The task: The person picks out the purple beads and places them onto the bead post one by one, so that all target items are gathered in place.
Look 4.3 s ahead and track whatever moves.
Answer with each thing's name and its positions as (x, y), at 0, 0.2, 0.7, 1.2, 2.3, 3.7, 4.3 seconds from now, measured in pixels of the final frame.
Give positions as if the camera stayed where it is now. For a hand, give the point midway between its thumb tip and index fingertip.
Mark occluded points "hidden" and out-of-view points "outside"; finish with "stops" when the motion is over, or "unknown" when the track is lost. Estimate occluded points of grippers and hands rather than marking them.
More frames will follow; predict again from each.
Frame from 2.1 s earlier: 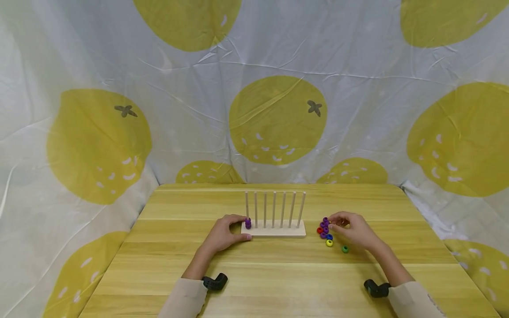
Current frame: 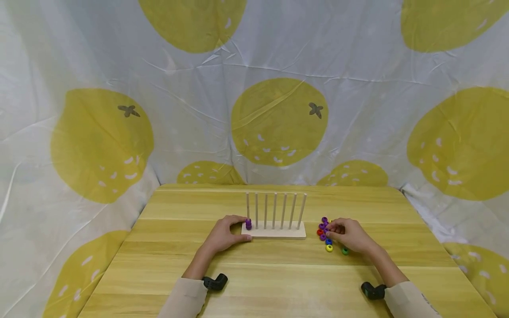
purple bead: (327, 230) (326, 227) (327, 220) (327, 206) (310, 190) (268, 189) (253, 190)
right hand: (322, 233) (323, 231) (324, 223) (323, 211) (306, 193) (262, 193) (248, 194)

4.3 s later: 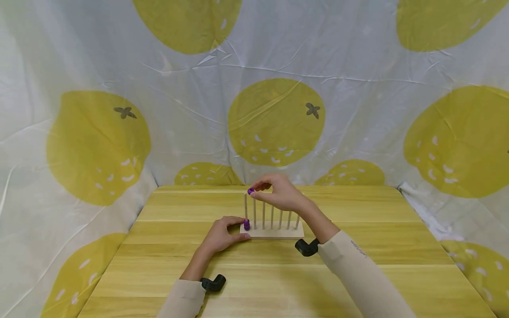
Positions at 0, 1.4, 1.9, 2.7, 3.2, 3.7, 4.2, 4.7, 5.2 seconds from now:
purple bead: (251, 191) (245, 193) (246, 219) stops
right hand: (245, 194) (240, 196) (241, 196) (264, 193) (290, 191) (314, 202) (322, 218) (319, 229) (318, 234)

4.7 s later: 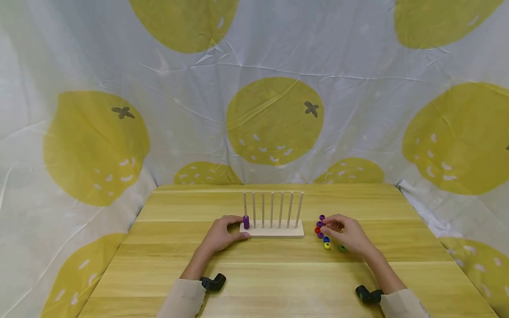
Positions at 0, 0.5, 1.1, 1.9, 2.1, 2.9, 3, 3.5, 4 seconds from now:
purple bead: (321, 235) (321, 235) (321, 235) (322, 232) (323, 230) (318, 213) (317, 209) (316, 194) (306, 187)
right hand: (318, 227) (318, 233) (315, 236) (316, 235) (317, 234) (312, 216) (312, 213) (310, 198) (300, 191)

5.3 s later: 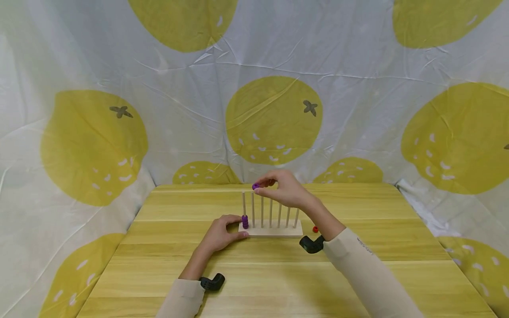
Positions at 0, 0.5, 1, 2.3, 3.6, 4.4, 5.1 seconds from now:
purple bead: (255, 186) (246, 190) (244, 190) (245, 214) stops
right hand: (249, 190) (238, 194) (237, 195) (247, 192) (313, 202) (323, 217) (319, 222)

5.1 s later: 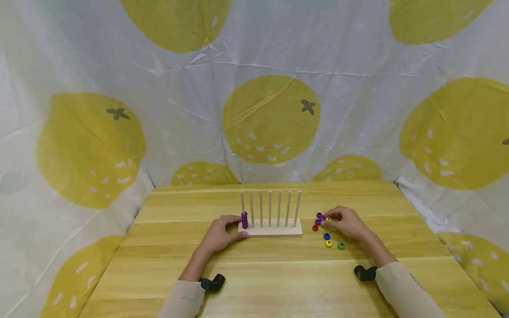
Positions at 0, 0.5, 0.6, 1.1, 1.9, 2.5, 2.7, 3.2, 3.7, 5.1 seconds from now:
purple bead: (323, 219) (323, 218) (323, 218) (324, 215) (320, 197) (308, 186) (301, 186) (277, 184) (261, 187) (241, 190)
right hand: (318, 221) (318, 221) (318, 221) (319, 218) (315, 200) (303, 190) (296, 189) (272, 188) (255, 192) (235, 195)

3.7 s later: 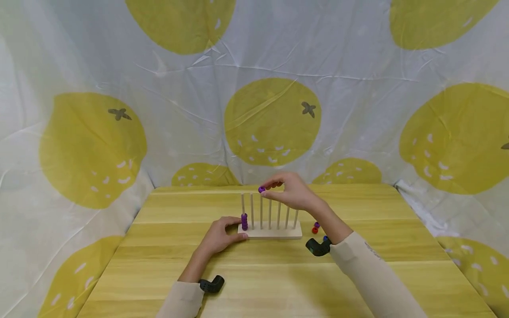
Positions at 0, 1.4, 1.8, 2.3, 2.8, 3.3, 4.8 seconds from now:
purple bead: (262, 189) (242, 192) (242, 193) (244, 213) stops
right hand: (255, 193) (236, 196) (236, 198) (238, 195) (250, 192) (274, 187) (318, 212)

